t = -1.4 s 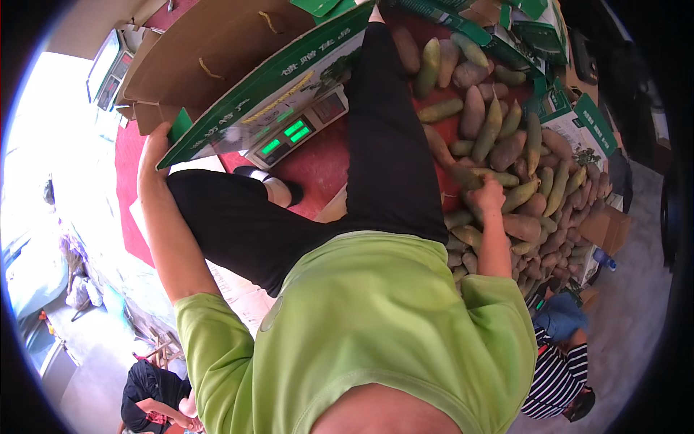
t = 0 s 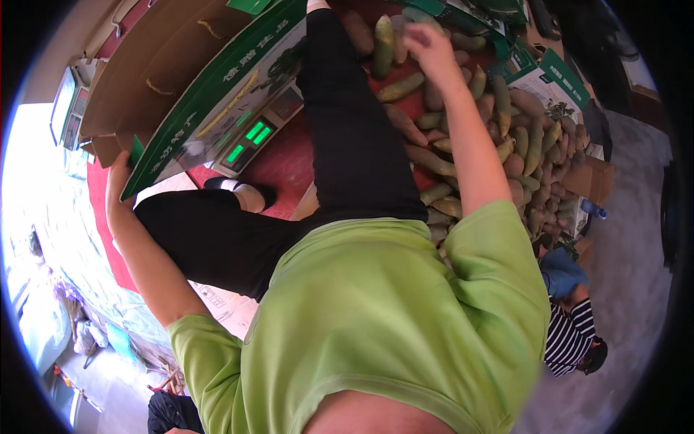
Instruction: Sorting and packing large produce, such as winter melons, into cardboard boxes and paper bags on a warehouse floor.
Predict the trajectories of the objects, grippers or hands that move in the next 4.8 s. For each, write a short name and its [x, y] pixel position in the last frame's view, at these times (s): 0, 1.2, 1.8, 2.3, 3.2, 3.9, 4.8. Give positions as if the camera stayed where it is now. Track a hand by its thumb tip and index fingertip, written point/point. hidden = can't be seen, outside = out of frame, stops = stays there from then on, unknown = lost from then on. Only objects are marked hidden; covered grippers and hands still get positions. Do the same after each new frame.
long dark green radish: [432, 161] [448, 173] outside hidden hidden [187, 75] [187, 75]
plump brown sweet potato: hidden [409, 148] hidden hidden [420, 148] [420, 151] [310, 109]
right hand: [403, 40]/[406, 27] [415, 165]/[423, 149] outside [164, 30]/outside [426, 124]/[437, 112] [409, 141]/[427, 132] outside

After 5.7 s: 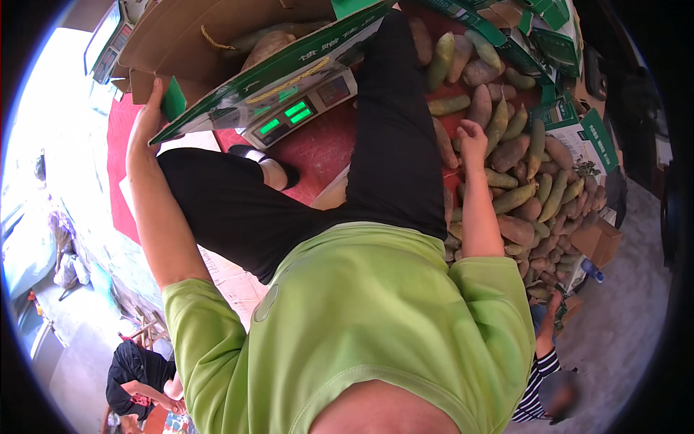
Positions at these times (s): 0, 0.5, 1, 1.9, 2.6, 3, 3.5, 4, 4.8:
green and white gift box with green flaps: [249, 63] [251, 62] [260, 48] [197, 39] [135, 194] [205, 256] [220, 243] [235, 239] [209, 251]
left hand: [160, 78]/[179, 95] [160, 78]/[178, 95] [163, 79]/[173, 89] [119, 105]/[142, 108] [115, 256]/[123, 248] [179, 292]/[183, 287] [228, 300]/[227, 294] [271, 243]/[279, 234] [258, 226]/[265, 215]
right hand: [459, 127]/[461, 120] [449, 119]/[450, 112] [416, 5]/outside outside [140, 139]/[140, 110] [203, 216]/[204, 201] [145, 134]/[145, 124] [319, 16]/[318, 11] [234, 242]/[233, 241]

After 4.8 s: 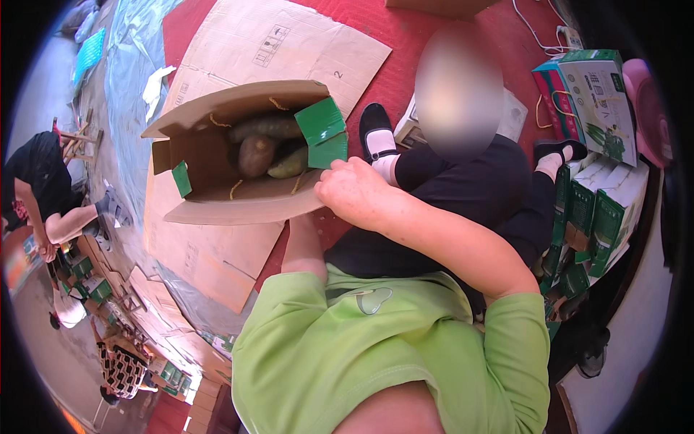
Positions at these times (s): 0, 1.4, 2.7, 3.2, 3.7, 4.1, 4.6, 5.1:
green and white gift box with green flaps: [249, 152] [260, 171] [269, 189] [268, 189] [232, 203] [218, 207] [260, 203] [260, 203]
right hand: [339, 200]/[336, 198] [366, 220]/[365, 217] [344, 161]/[359, 136] [349, 144]/[359, 141] [288, 193]/[291, 190] [286, 205]/[295, 195] [535, 151]/[534, 145] [534, 166]/[535, 159]

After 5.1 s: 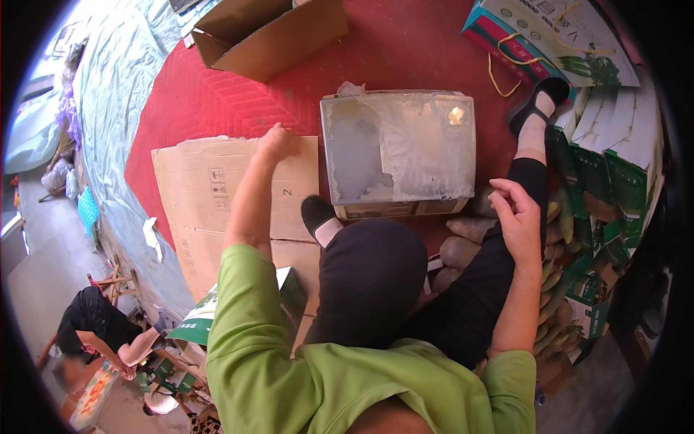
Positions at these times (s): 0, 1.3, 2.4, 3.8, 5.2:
white and green gift box with brown flaps: [629, 152] [629, 152] [629, 152] [658, 285] [446, 154]
left hand: [294, 154]/[291, 137] [305, 123]/[305, 114] [447, 248]/[456, 236] [442, 248]/[454, 227] [369, 235]/[388, 230]
right hand: [495, 196]/[494, 183] [485, 205]/[486, 188] [613, 227]/[614, 218] unknown

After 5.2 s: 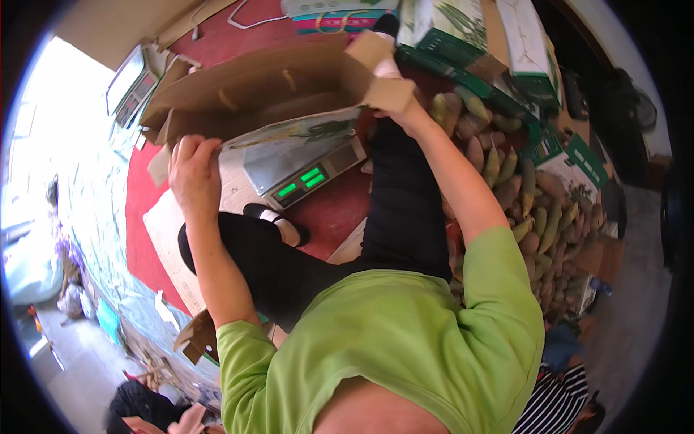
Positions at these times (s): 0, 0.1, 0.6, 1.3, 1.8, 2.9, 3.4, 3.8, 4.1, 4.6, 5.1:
reddish-brown sweet potato: [449, 255] [449, 255] [449, 255] [446, 250] [477, 174] hidden hidden hidden hidden hidden hidden
large light green radish: [491, 277] [491, 277] [491, 277] [491, 277] [491, 277] [491, 277] [491, 277] [491, 277] [488, 276] [483, 272] [493, 141]
left hand: [214, 151]/[217, 142] [219, 156]/[223, 146] [209, 165]/[208, 155] [210, 166]/[213, 151] [223, 180]/[227, 164] [224, 185]/[228, 163] [219, 181]/[225, 160] [218, 176]/[222, 159] [218, 173]/[223, 155] [222, 180]/[228, 157] [228, 179]/[233, 159]
right hand: [369, 98]/[364, 87] [369, 91]/[367, 81] [467, 189]/[469, 183] [433, 261]/[456, 257] [468, 196]/[486, 176] [263, 125]/[257, 116] [386, 108]/[379, 97] [468, 241]/[468, 236] [477, 281]/[478, 275] [480, 273]/[481, 266] [472, 142]/[483, 111]

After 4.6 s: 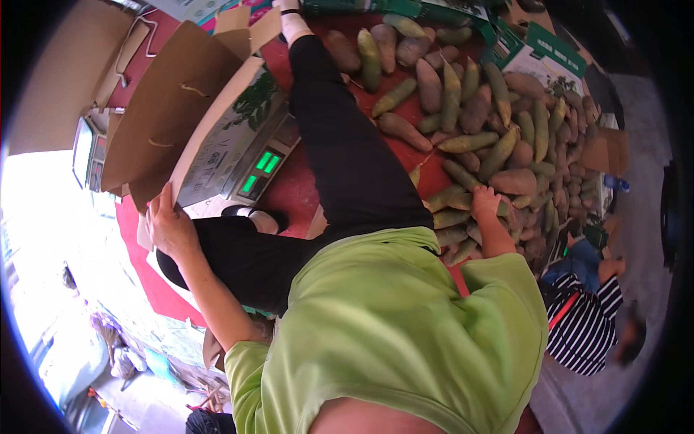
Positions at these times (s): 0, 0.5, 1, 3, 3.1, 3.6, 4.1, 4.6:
white and green gift box with brown flaps: [195, 119] [189, 130] [193, 137] [201, 116] [201, 117] [191, 125] [186, 133] [186, 109]
large light green radish: [466, 202] [321, 46] [171, 120] hidden hidden hidden hidden hidden
short green radish with thin root: [414, 177] hidden hidden [410, 178] [411, 178] [417, 120] [202, 44] hidden
right hand: [478, 200]/[477, 192] [395, 64]/[391, 26] [202, 95]/[176, 84] [399, 187]/[409, 176] [400, 188]/[409, 176] [417, 128]/[426, 105] outside/[204, 1] [173, 143]/[161, 132]

